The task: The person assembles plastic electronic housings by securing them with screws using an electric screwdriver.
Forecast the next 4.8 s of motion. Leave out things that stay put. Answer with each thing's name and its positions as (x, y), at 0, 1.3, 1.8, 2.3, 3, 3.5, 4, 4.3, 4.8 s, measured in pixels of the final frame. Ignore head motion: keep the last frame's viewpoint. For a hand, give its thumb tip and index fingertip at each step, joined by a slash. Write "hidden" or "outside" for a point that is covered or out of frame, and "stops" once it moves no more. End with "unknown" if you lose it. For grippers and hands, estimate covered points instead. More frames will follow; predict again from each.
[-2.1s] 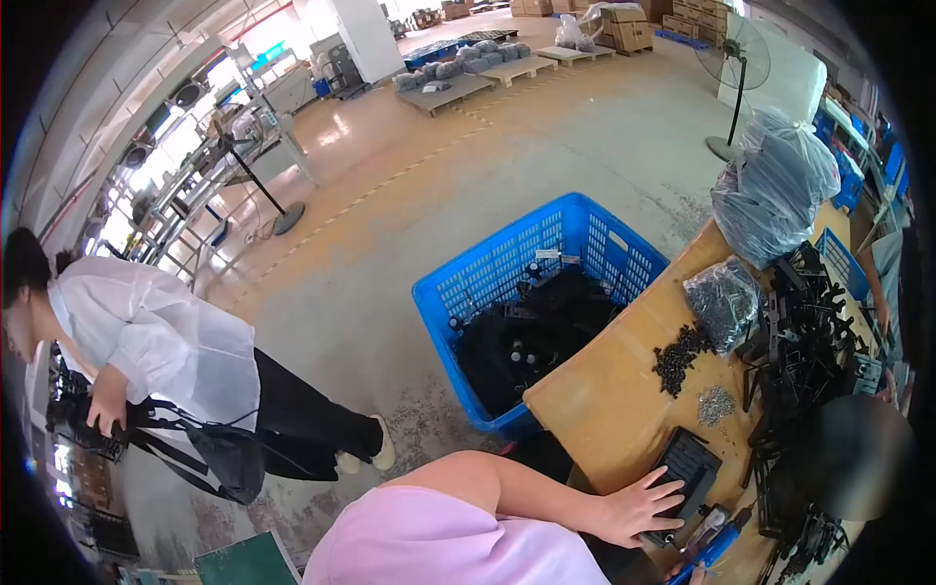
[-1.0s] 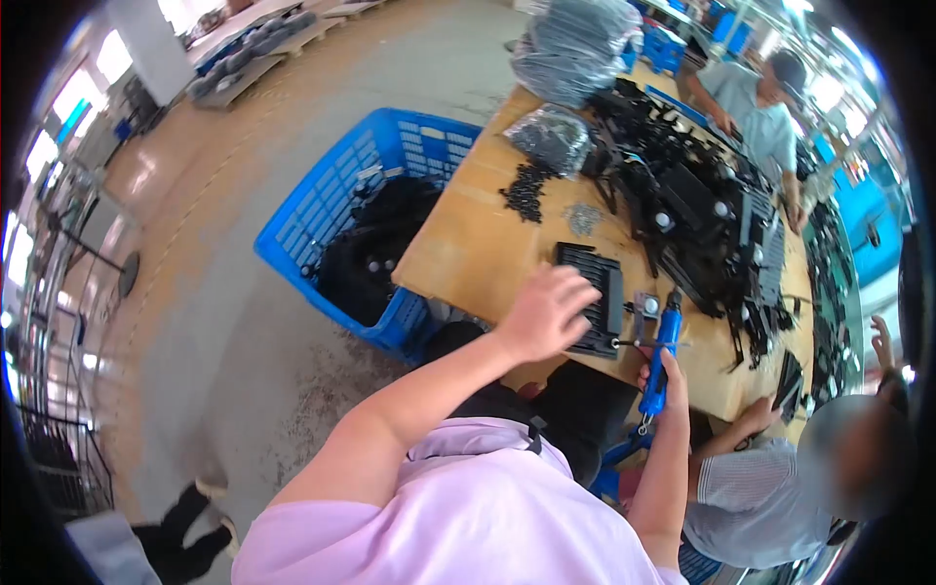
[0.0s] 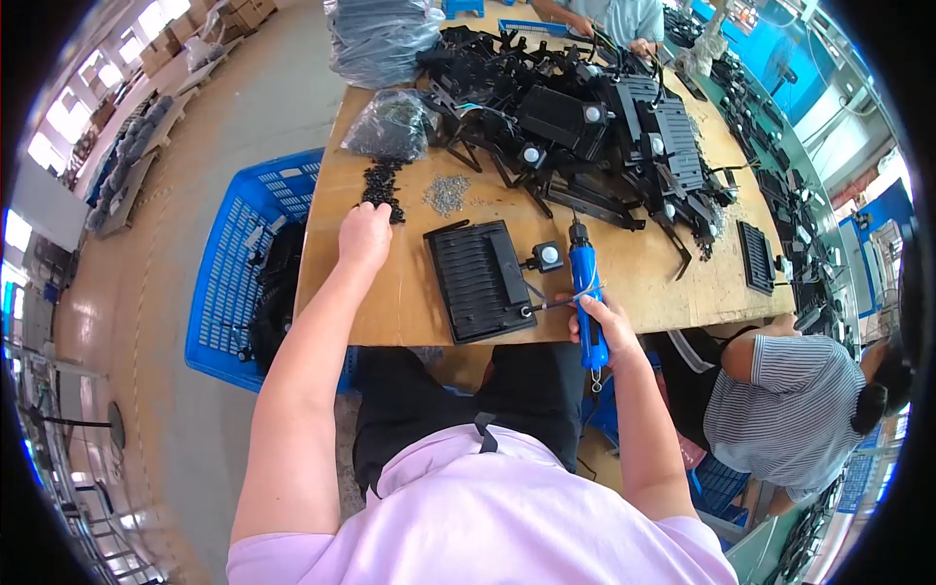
blue electric screwdriver: (588, 295) (556, 410) (555, 413) (558, 419) (570, 427) (573, 424) stops
black ribbed floodlight housing with sensor: (480, 281) (480, 281) (480, 281) (480, 281) (485, 276) (497, 268) stops
small black screw: hidden (492, 307) (490, 312) (493, 321) (519, 332) (533, 325) (532, 324) (533, 324) hidden
left hand: (384, 224)/(382, 218) (479, 308)/(485, 302) (481, 304)/(488, 299) (486, 318)/(490, 315) (492, 345)/(507, 302) (511, 330)/(511, 323) stops
right hand: (582, 294)/(571, 296) (556, 468)/(544, 414) (557, 471)/(544, 420) (577, 468)/(541, 428) (578, 464)/(553, 432) (572, 453)/(556, 427) stops

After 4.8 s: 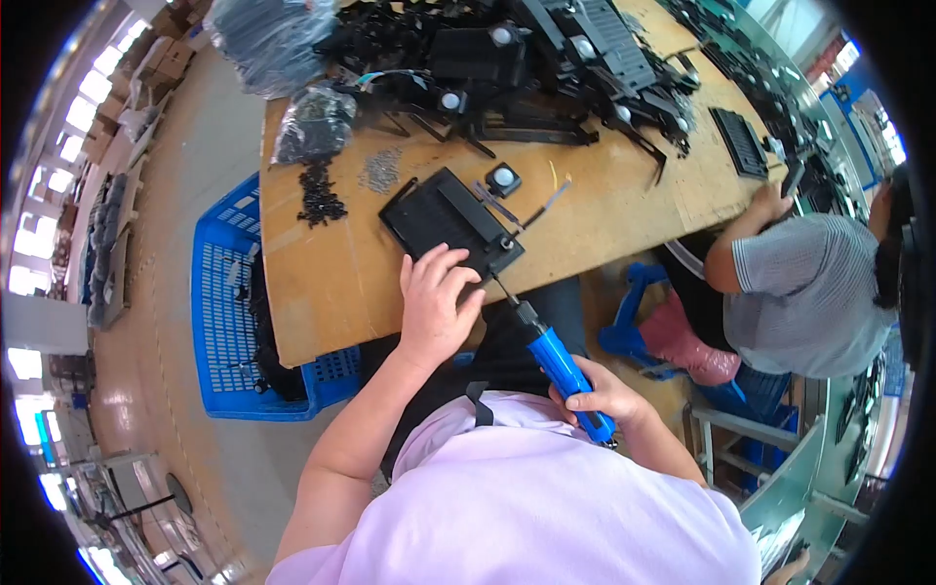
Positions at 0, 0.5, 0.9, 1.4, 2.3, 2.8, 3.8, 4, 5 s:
left hand: (478, 295)/(474, 283) (367, 189)/(365, 181) (359, 182)/(358, 185) (383, 189)/(380, 188) (468, 277)/(473, 270) (480, 289)/(485, 274) (479, 292)/(486, 278) (480, 291)/(486, 277) (476, 229)/(484, 206)

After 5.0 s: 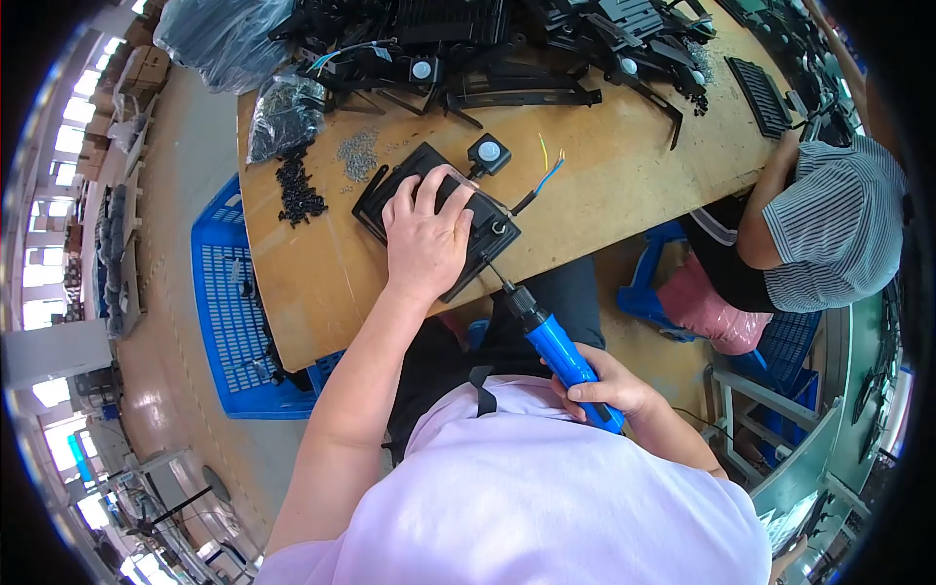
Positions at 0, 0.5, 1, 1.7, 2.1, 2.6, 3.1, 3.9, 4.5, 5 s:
blue electric screwdriver: (565, 358) (565, 351) (568, 348) (616, 375) (645, 343) (607, 322) (607, 313) (599, 328) (550, 385) (557, 388)
black ribbed floodlight housing with sensor: (440, 218) (440, 214) (438, 214) (441, 221) (425, 253) (410, 257) (414, 241) stops
left hand: (464, 215)/(470, 188) (463, 214)/(472, 186) (462, 212)/(472, 187) (512, 248)/(503, 224) (417, 327)/(414, 319) (336, 261)/(345, 242) (303, 227)/(308, 215) (265, 276)/(263, 267) (418, 297)/(421, 285) (434, 302)/(435, 288)
right hand: (569, 398)/(548, 364) (579, 384)/(547, 367) (596, 366)/(550, 365) (613, 424)/(602, 373) (644, 380)/(628, 326) (606, 359)/(595, 308) (605, 350)/(596, 302) (596, 373)/(587, 318) (561, 452)/(546, 389) (567, 452)/(547, 390)

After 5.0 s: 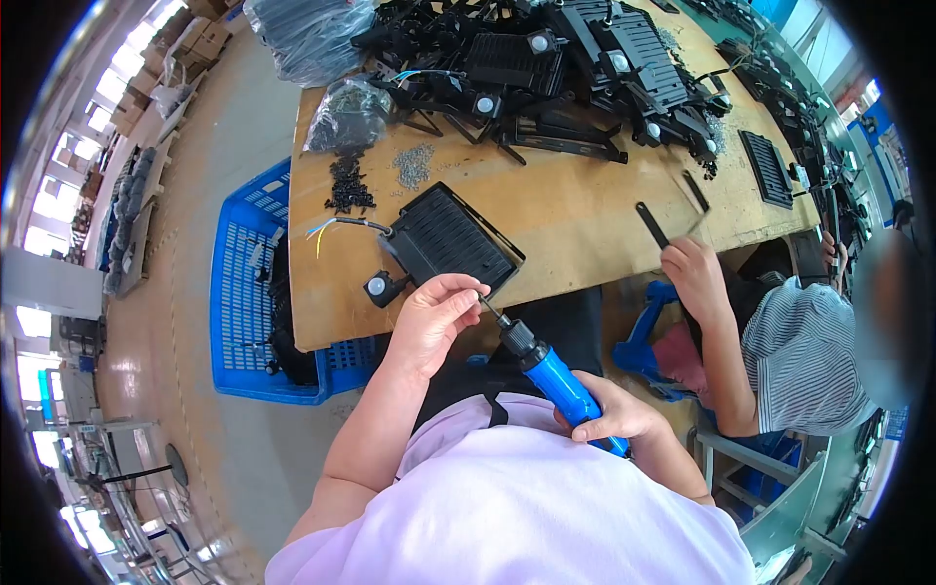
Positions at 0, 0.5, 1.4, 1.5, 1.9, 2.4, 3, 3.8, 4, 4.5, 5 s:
left hand: (469, 295)/(472, 283) (474, 284)/(477, 261) (474, 302)/(480, 289) (464, 292)/(468, 277) (330, 197)/(329, 192) (345, 203)/(349, 194) (346, 200)/(350, 193) (347, 201)/(350, 192) (347, 202)/(348, 193) (352, 199)/(354, 197) (278, 222)/(272, 217)
right hand: (571, 445)/(553, 396) (595, 431)/(563, 398) (573, 415)/(561, 393) stops

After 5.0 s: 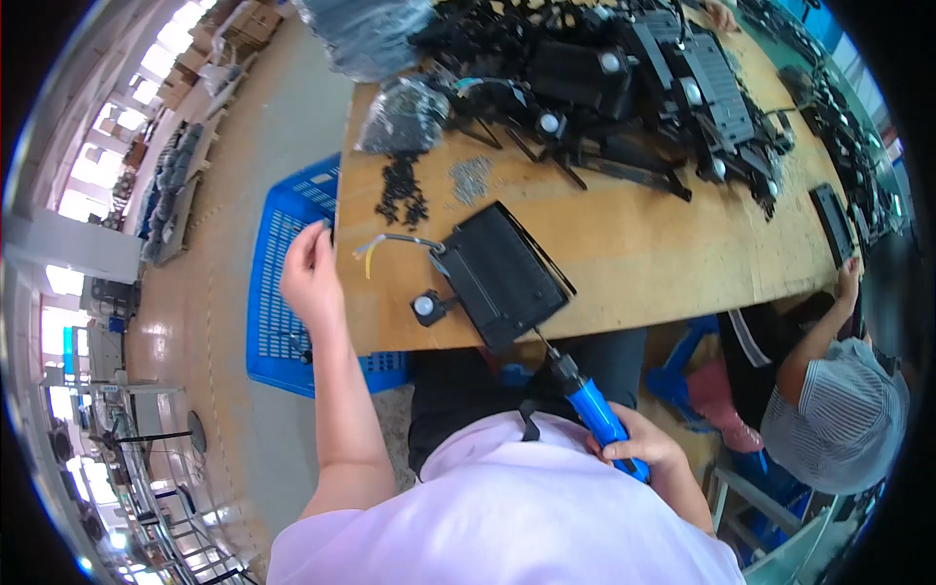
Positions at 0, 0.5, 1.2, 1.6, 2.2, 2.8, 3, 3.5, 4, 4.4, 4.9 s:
small black screw: (328, 225) (416, 267) (540, 326) (540, 324) hidden hidden hidden (534, 324) (527, 326) stops
left hand: (325, 233)/(319, 226) (517, 320)/(517, 315) (528, 320)/(527, 316) (524, 323)/(527, 320) (528, 327)/(534, 320) (531, 325)/(539, 316) (510, 284)/(529, 262) (518, 281)/(553, 261) stops
right hand: (604, 458)/(588, 424) (605, 457)/(588, 422) (607, 455)/(590, 427) (608, 453)/(591, 426) (607, 450)/(588, 429) (610, 449)/(594, 427) (610, 448)/(588, 411) (609, 443)/(590, 414) (601, 449)/(584, 412) (599, 450)/(580, 414) (584, 452)/(577, 422)

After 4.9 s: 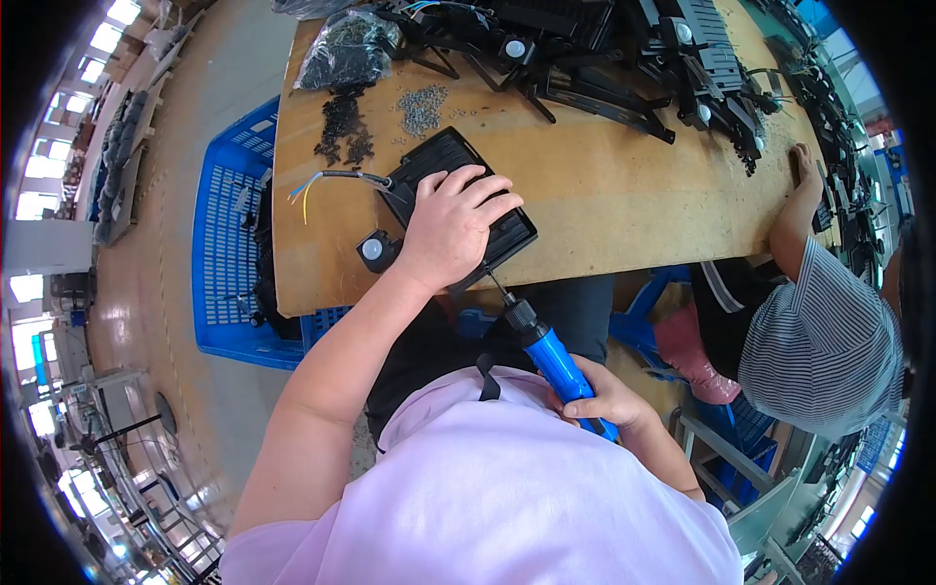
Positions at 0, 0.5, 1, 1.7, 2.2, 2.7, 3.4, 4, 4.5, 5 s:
blue electric screwdriver: (562, 370) (557, 361) (562, 354) (584, 368) (608, 372) (625, 262) (554, 259) (592, 247) (603, 249) (600, 254)
black ribbed floodlight housing with sensor: (456, 206) (455, 200) (457, 199) (466, 210) (445, 213) (352, 252) (289, 290) hidden hidden hidden
left hand: (479, 219)/(513, 202) (478, 214)/(515, 192) (472, 210)/(513, 181) (491, 222)/(507, 188) (495, 234)/(510, 197) (339, 198)/(334, 170) (276, 315)/(281, 316) (206, 227)/(191, 220) (639, 15)/outside (651, 4)/outside
right hand: (560, 414)/(549, 378) (563, 401)/(539, 371) (588, 380)/(539, 375) (582, 414)/(572, 372) (608, 412)/(592, 361) (630, 277)/(612, 241) (553, 269)/(551, 246) (589, 257)/(573, 238) (613, 260)/(573, 238) (596, 255)/(573, 247)

